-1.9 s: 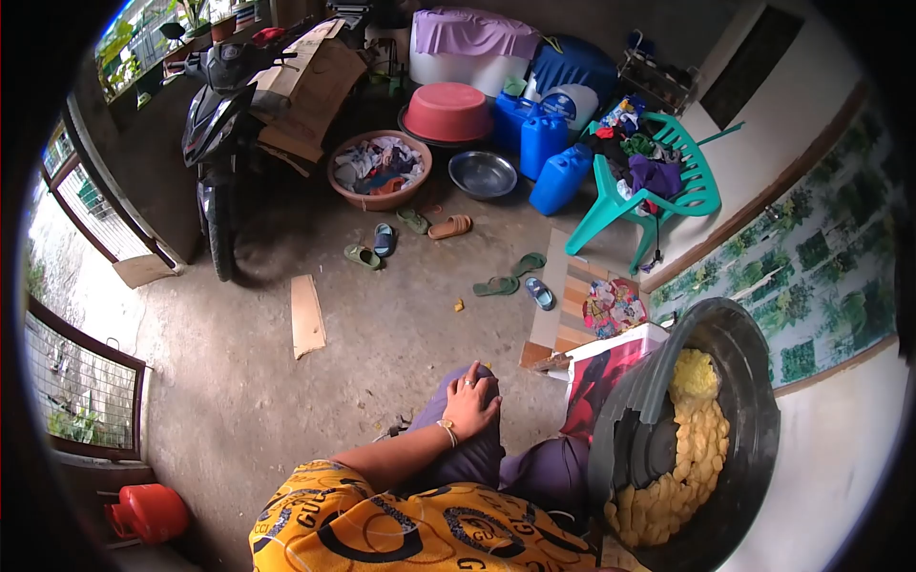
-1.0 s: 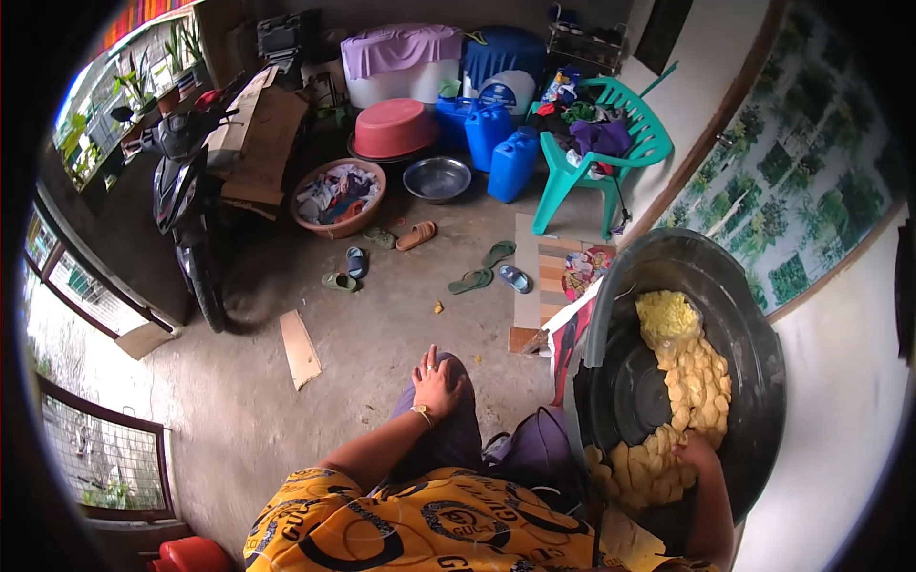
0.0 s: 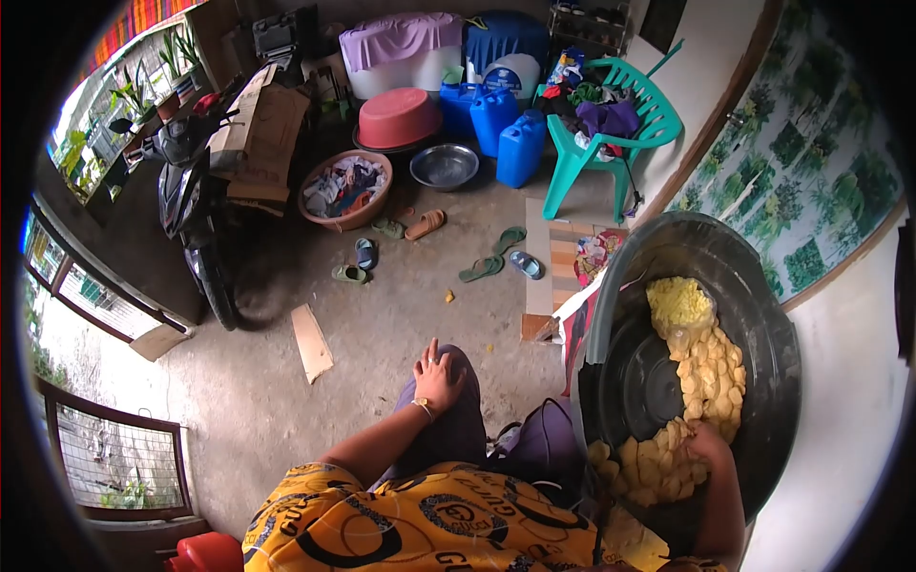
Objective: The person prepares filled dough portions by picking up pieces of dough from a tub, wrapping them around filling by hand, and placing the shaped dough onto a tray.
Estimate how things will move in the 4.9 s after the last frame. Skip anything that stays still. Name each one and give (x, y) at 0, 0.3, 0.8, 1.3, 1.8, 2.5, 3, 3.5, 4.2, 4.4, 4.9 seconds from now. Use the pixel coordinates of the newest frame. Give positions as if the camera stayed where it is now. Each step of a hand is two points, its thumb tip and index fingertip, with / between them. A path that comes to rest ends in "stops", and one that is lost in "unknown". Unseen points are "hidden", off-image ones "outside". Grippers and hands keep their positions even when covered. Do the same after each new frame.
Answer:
yellow dough piece: hidden hidden hidden (671, 430) (672, 437) (686, 426) (670, 402) (678, 391) (665, 402) (666, 401) (646, 381)
left hand: (463, 373)/(453, 356) (463, 374)/(453, 356) (464, 374)/(455, 356) (467, 372)/(459, 354) (673, 437)/(691, 414) (623, 429)/(639, 398) (668, 399)/(665, 389) (674, 402)/(670, 397) (663, 399)/(662, 392) (666, 398)/(668, 392) (650, 372)/(652, 372)
right hand: (681, 442)/(686, 427) (683, 443)/(692, 433) (675, 454)/(686, 443) (663, 441)/(676, 425) (669, 453)/(682, 435) (677, 435)/(686, 424) (692, 402)/(688, 388) (679, 404)/(689, 378) (672, 414)/(679, 378) (663, 406)/(670, 400) (694, 326)/(695, 314)

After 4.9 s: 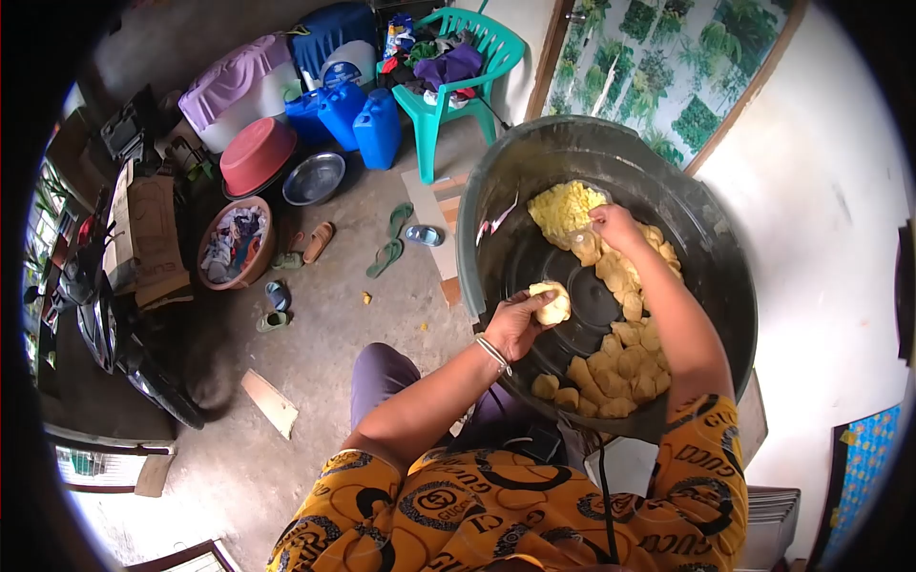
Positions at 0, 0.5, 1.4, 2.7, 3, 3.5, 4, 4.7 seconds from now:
yellow dough piece: (551, 302) (545, 297) (592, 322) (592, 314) (597, 310) (603, 310) (592, 312) (591, 332)
left hand: (550, 292)/(555, 290) (538, 281)/(546, 286) (590, 322)/(594, 306) (579, 305)/(588, 293) (576, 307)/(584, 281) (585, 312)/(590, 291) (584, 316)/(578, 298) (574, 325)/(578, 313)
right hand: (589, 225)/(587, 213) (572, 209)/(573, 202) (594, 320)/(598, 307) (602, 326)/(605, 293) (607, 319)/(608, 285) (614, 308)/(613, 282) (607, 314)/(590, 296) (599, 320)/(589, 312)

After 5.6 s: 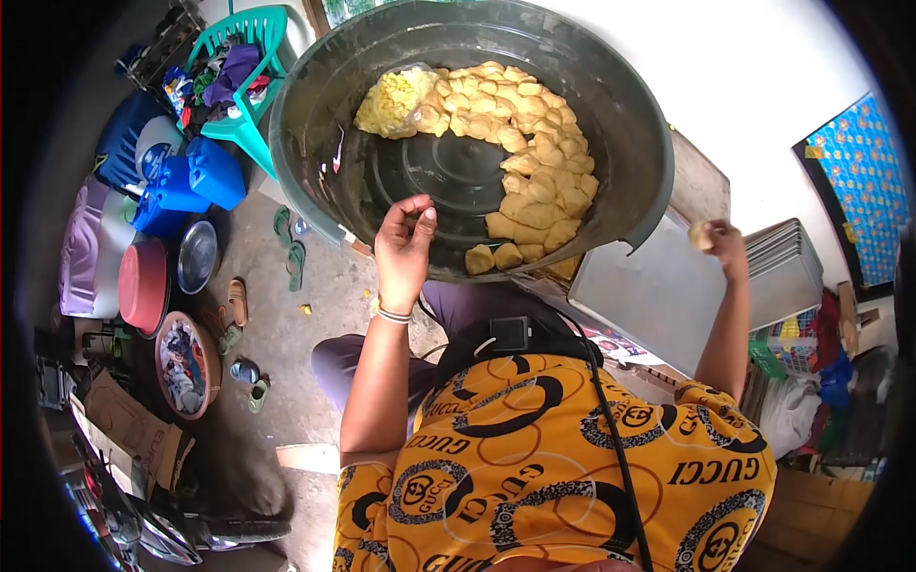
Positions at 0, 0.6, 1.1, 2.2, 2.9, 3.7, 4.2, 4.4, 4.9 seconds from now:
yellow dough piece: (701, 236) (664, 261) (664, 261) (664, 261) (664, 261) (664, 261) (664, 261) hidden hidden
yellow dough piece: hidden hidden (510, 135) (429, 178) (414, 199) (402, 200) (422, 195) (430, 193) (414, 182)
left hand: (432, 212)/(427, 201) (429, 209)/(429, 205) (422, 219)/(418, 215) (417, 182)/(423, 181) (408, 198)/(416, 191) (397, 203)/(406, 199) (421, 198)/(431, 188) (425, 204)/(434, 190) (380, 188)/(421, 176)
right hand: (706, 223)/(705, 225) (667, 105)/(669, 101) (504, 141)/(508, 126) (438, 173)/(422, 165) (445, 141)/(437, 139) (389, 98)/(392, 100) (437, 196)/(433, 179) (434, 194)/(436, 172) (435, 188)/(419, 158)

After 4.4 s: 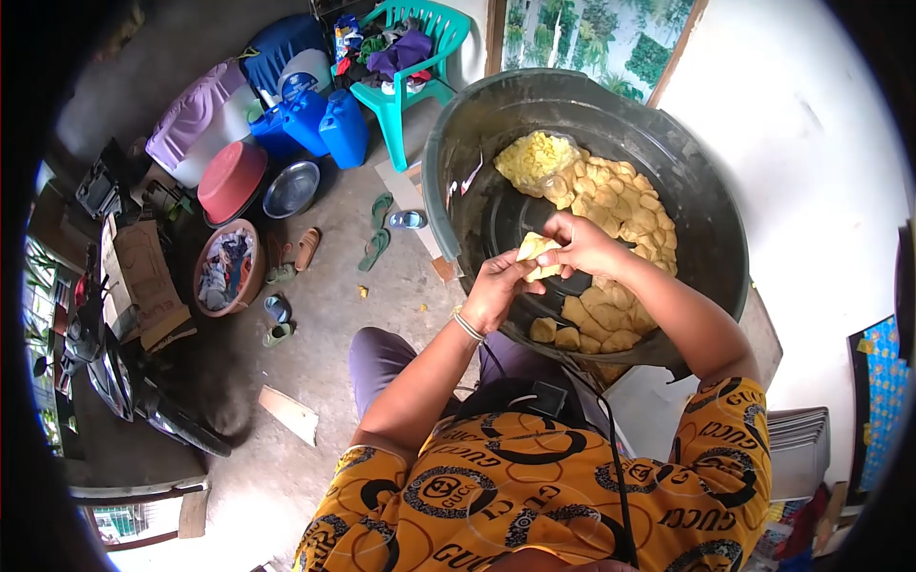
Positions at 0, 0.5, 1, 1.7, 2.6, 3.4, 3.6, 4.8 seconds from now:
yellow dough piece: (538, 256) (529, 241) (525, 243) (534, 239) (526, 250) (536, 250) (539, 254) (708, 415)
left hand: (531, 263)/(543, 255) (503, 231)/(537, 238) (507, 239)/(525, 236) (521, 245)/(524, 230) (528, 254)/(525, 224) (533, 252)/(536, 235) (529, 255)/(544, 244) (536, 258)/(545, 262)
right hand: (541, 258)/(550, 241) (546, 254)/(542, 223) (546, 245)/(534, 232) (549, 236)/(544, 207) (548, 257)/(541, 244) (548, 244)/(545, 234) (553, 255)/(555, 244) (733, 372)/(738, 375)

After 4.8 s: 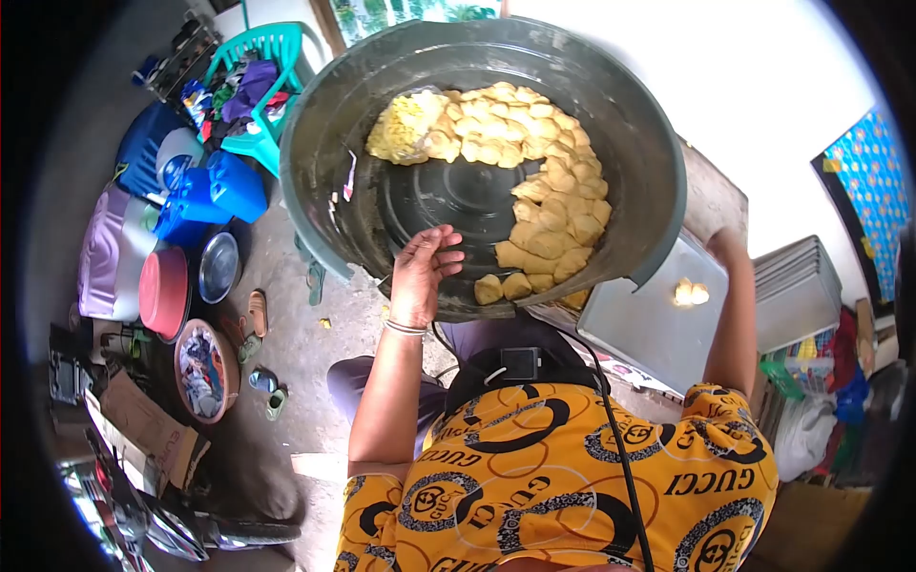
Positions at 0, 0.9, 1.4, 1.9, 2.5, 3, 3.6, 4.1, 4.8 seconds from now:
yellow dough piece: hidden (544, 117) (438, 178) (438, 237) (417, 230) (420, 235) (418, 224) (439, 228) (416, 223)
bit of yellow filling: hidden hidden hidden hidden hidden (399, 110) (414, 185) hidden hidden
left hand: (434, 233)/(448, 230) (430, 232)/(443, 230) (422, 226)/(422, 209) (436, 240)/(434, 233) (403, 237)/(414, 232) (417, 235)/(422, 229) (412, 234)/(414, 224) (420, 242)/(433, 229) (401, 230)/(409, 215)
right hand: (704, 241)/(712, 242) (543, 117)/(544, 105) (446, 180)/(437, 171) (444, 241)/(440, 232) (438, 130)/(432, 126) (402, 119)/(399, 114) (420, 183)/(413, 180) (441, 223)/(440, 215) (430, 226)/(418, 214)

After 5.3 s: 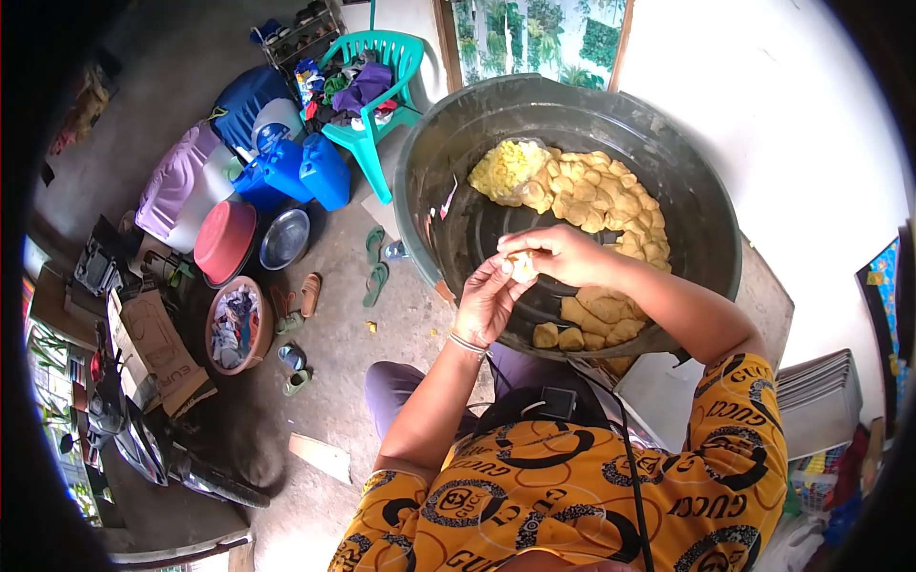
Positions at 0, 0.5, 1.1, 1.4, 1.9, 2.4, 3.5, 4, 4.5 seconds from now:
yellow dough piece: (520, 265) (516, 256) (517, 260) (519, 260) (723, 200) (735, 401) hidden hidden hidden
yellow dough piece: hidden hidden hidden hidden hidden hidden (528, 194) (526, 255) (520, 272)
left hand: (506, 264)/(514, 249) (496, 258)/(513, 246) (502, 261)/(514, 249) (499, 261)/(514, 255) (491, 260)/(511, 260) (503, 259)/(519, 261) (495, 261)/(513, 265) (515, 257)/(526, 254) (521, 273)/(526, 265)
right hand: (526, 261)/(507, 247) (530, 248)/(523, 245) (527, 255)/(523, 246) (527, 255)/(514, 243) (738, 199)/(734, 189) (741, 385)/(748, 388) (530, 204)/(538, 191) (532, 266)/(538, 244) (528, 260)/(527, 258)

